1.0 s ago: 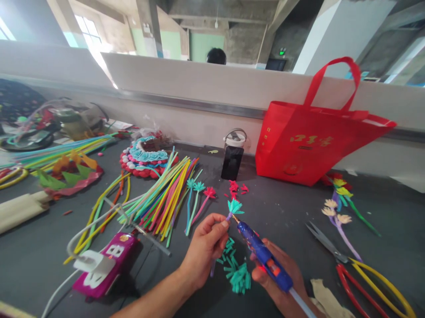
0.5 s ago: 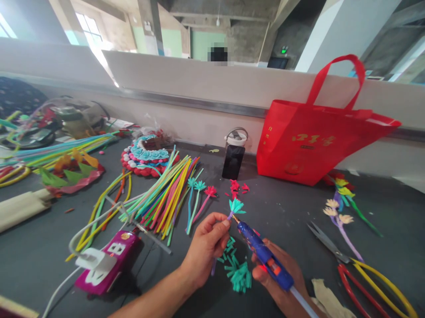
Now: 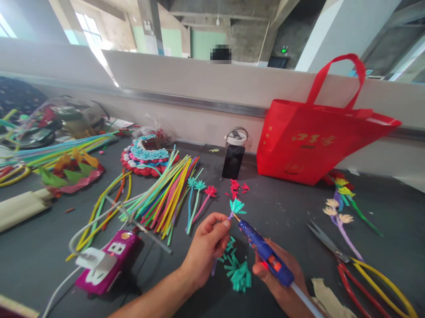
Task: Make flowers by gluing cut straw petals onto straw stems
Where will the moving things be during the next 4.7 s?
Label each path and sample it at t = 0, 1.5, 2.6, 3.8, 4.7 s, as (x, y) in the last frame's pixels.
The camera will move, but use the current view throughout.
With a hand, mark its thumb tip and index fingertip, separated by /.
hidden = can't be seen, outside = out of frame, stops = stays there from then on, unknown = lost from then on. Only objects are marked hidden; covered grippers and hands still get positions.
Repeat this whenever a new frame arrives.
blue hot glue gun: (265, 252) (263, 253) (260, 246) (292, 277) (294, 268)
teal straw flower with purple stem: (232, 214) (231, 215) (223, 208) stops
left hand: (230, 220)/(228, 224) (228, 219)/(228, 226) (220, 214)/(221, 220) (220, 215)/(218, 218) (222, 216)/(221, 220)
right hand: (255, 266)/(259, 267) (251, 266)/(260, 268) (250, 254)/(253, 247) (300, 298)/(304, 283) (243, 241)/(234, 234)

